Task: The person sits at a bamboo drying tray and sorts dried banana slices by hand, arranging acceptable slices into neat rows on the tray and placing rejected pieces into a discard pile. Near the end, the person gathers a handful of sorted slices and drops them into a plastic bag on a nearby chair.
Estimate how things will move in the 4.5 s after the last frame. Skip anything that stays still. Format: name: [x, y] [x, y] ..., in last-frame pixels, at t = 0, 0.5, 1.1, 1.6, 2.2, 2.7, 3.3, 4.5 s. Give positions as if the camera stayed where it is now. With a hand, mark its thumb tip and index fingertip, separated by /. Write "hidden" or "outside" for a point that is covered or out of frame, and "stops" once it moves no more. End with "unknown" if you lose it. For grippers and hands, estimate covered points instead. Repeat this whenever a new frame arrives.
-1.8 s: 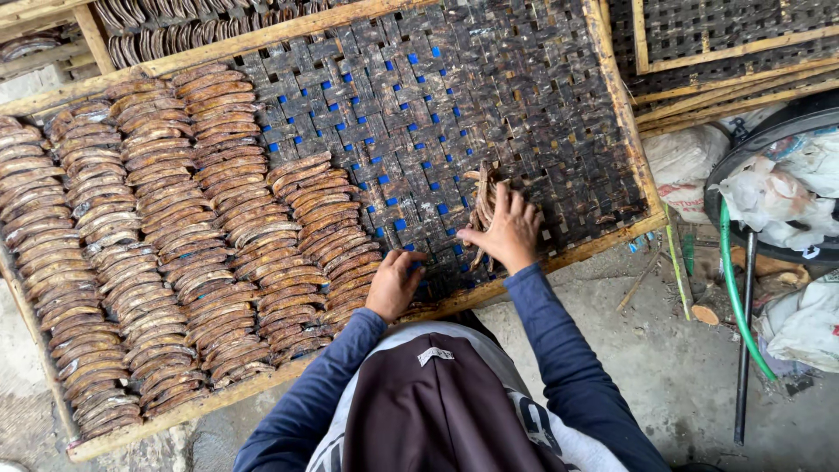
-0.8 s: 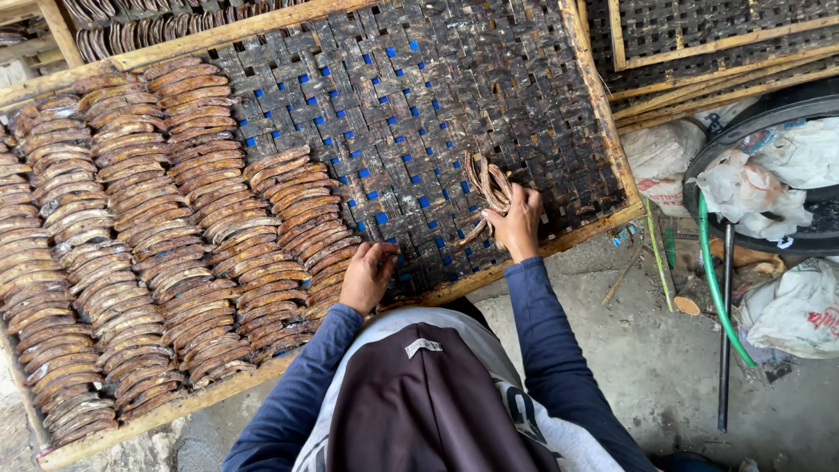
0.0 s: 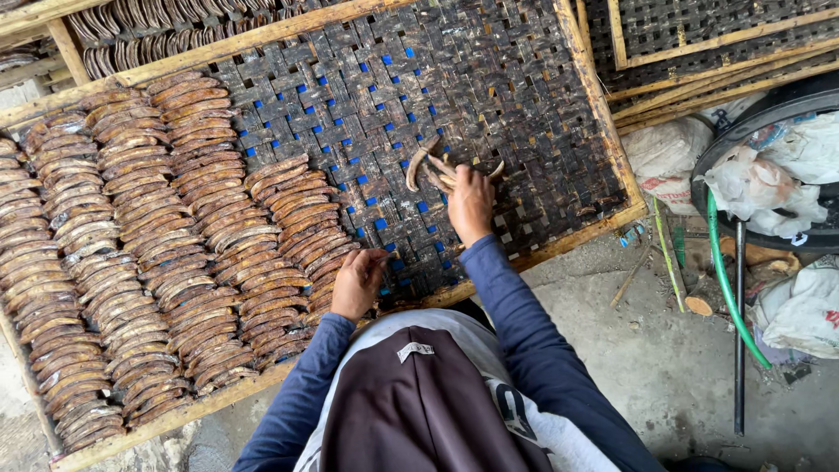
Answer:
bunch of dried banana slices: [448, 174] [520, 163] [493, 175] [606, 196] [442, 194] [412, 216] [374, 214] [339, 240]
left hand: [383, 264]/[385, 255] [430, 171]/[415, 146] [476, 200]/[454, 182] [474, 229]/[482, 215] [448, 198]/[443, 192] [414, 200]/[417, 204] [368, 198]/[377, 201] [326, 224]/[336, 228]
right hand: [456, 184]/[464, 166] [510, 177]/[523, 159] [501, 189]/[506, 175] [591, 192]/[597, 181] [455, 217]/[446, 196] [582, 216]/[582, 194] [497, 256]/[496, 247] [598, 198]/[612, 197]

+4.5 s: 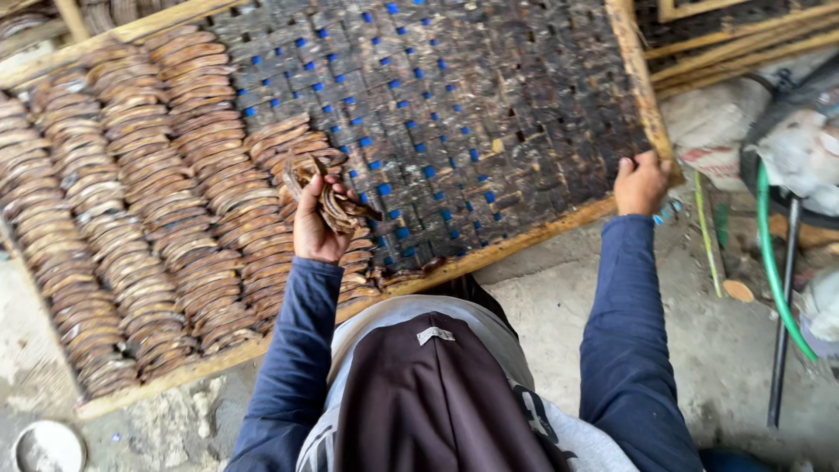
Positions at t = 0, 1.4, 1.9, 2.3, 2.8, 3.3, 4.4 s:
bunch of dried banana slices: [328, 194] [355, 206] [342, 197] [360, 195] [365, 195] [368, 201] [151, 351]
left hand: [313, 177]/[324, 181] [348, 189]/[360, 193] [343, 186]/[344, 177] [364, 189]/[371, 184] [374, 185]/[379, 184] [365, 188]/[381, 184] [152, 342]/[158, 328]
right hand: [624, 155]/[640, 154] [388, 244]/[391, 220] [420, 188]/[414, 173] [384, 198]/[375, 193] [394, 172]/[396, 165] [418, 119]/[424, 111] [320, 262]/[326, 250]

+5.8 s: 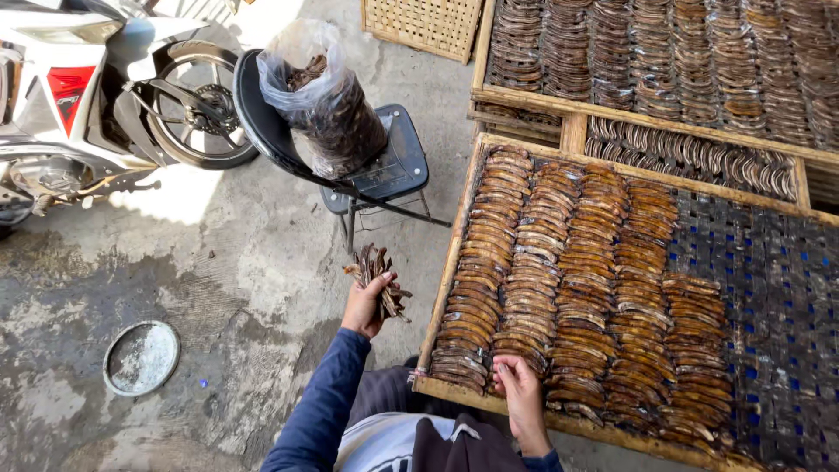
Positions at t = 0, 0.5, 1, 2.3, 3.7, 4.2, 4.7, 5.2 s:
bunch of dried banana slices: [378, 279] [313, 133] [287, 27] [293, 58] hidden hidden hidden hidden
bamboo tray full of dark banana slices: [675, 59] [675, 59] [675, 59] [675, 59] outside outside outside [608, 36]
left hand: [387, 273]/[390, 272] [329, 131]/[326, 119] [301, 33]/[287, 18] [294, 50]/[292, 48] [499, 9]/[508, 29] [489, 3]/[489, 6] [466, 14]/[470, 22] [431, 19]/[438, 34]
right hand: [501, 366]/[495, 362] [521, 365]/[524, 360] [428, 278]/[429, 277] [397, 190]/[400, 189] [556, 52]/[551, 57] [724, 77]/[701, 75] [706, 44]/[727, 49] [653, 121]/[687, 131]

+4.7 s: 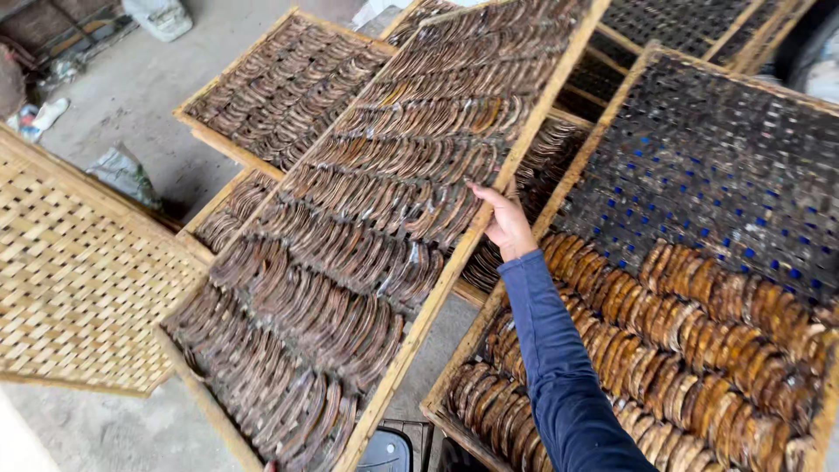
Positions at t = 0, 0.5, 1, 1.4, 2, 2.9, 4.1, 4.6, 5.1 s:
bamboo tray full of dark banana slices: [387, 203] [425, 360] [623, 409] [815, 367] outside outside [813, 123] [742, 68] [793, 66]
left hand: [270, 397]/[276, 386] [251, 457]/[272, 444] [303, 451]/[328, 442] outside outside [723, 468]/[670, 413] [783, 285]/[732, 277] [648, 63]/[643, 69] [624, 103]/[623, 104]
right hand: [477, 185]/[485, 165] [593, 315]/[612, 282] [787, 354]/[813, 325] [815, 366]/[826, 347] outside/[834, 410] outside outside unknown

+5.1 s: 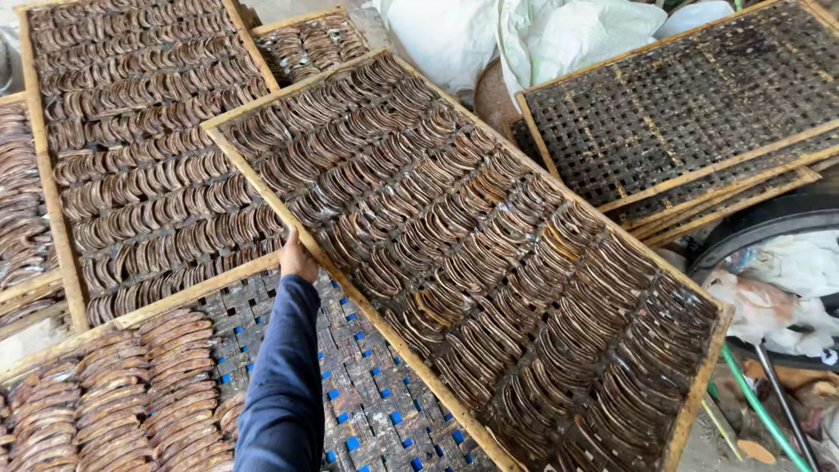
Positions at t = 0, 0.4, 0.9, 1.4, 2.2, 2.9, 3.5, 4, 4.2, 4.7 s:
golden-orange banana slice: hidden [437, 313] [437, 313] [437, 313] [437, 313] [433, 311] [444, 310] [307, 377] [246, 400] [242, 386]
left hand: [289, 211]/[311, 212] [312, 229]/[314, 228] [330, 375]/[324, 359] outside/[321, 466] outside outside outside [219, 441]/[230, 417] [206, 413]/[218, 392] [217, 398]/[214, 387]
right hand: [641, 439]/[628, 445] [646, 460]/[632, 466] outside [656, 468]/[621, 456] [614, 375]/[623, 359] [447, 331]/[435, 324] [444, 309]/[441, 300] [303, 386]/[299, 378] [236, 408]/[230, 399] [246, 383]/[234, 384]

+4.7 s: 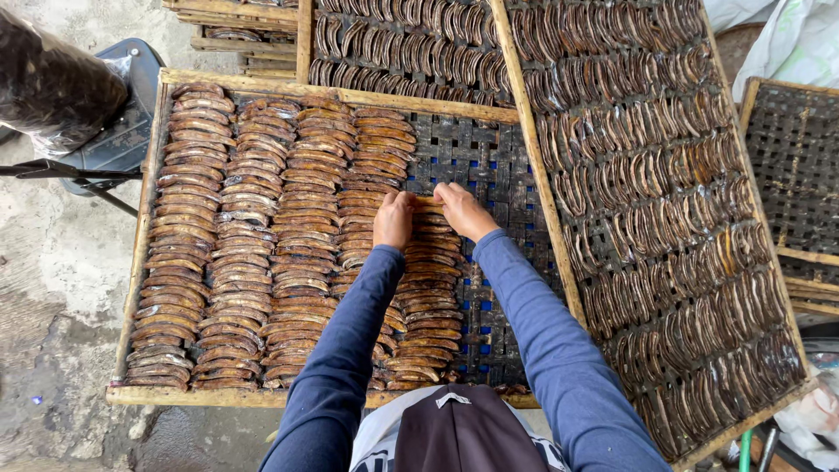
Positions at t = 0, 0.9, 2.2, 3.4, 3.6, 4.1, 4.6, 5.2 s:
pale dried banana slice: hidden hidden [483, 249] [433, 195] stops
left hand: [414, 198]/[416, 188] [406, 250]/[404, 247] [471, 264]/[475, 255] [391, 216]/[389, 208] [372, 267]/[369, 262] [397, 283]/[397, 276] [410, 293]/[409, 286] [417, 297]/[416, 292]
right hand: [440, 199]/[433, 194] [594, 252]/[597, 239] [496, 284]/[492, 280] [547, 238]/[555, 233] [635, 251]/[644, 245] [620, 242]/[627, 242] [631, 241]/[645, 231] [630, 242]/[645, 231]

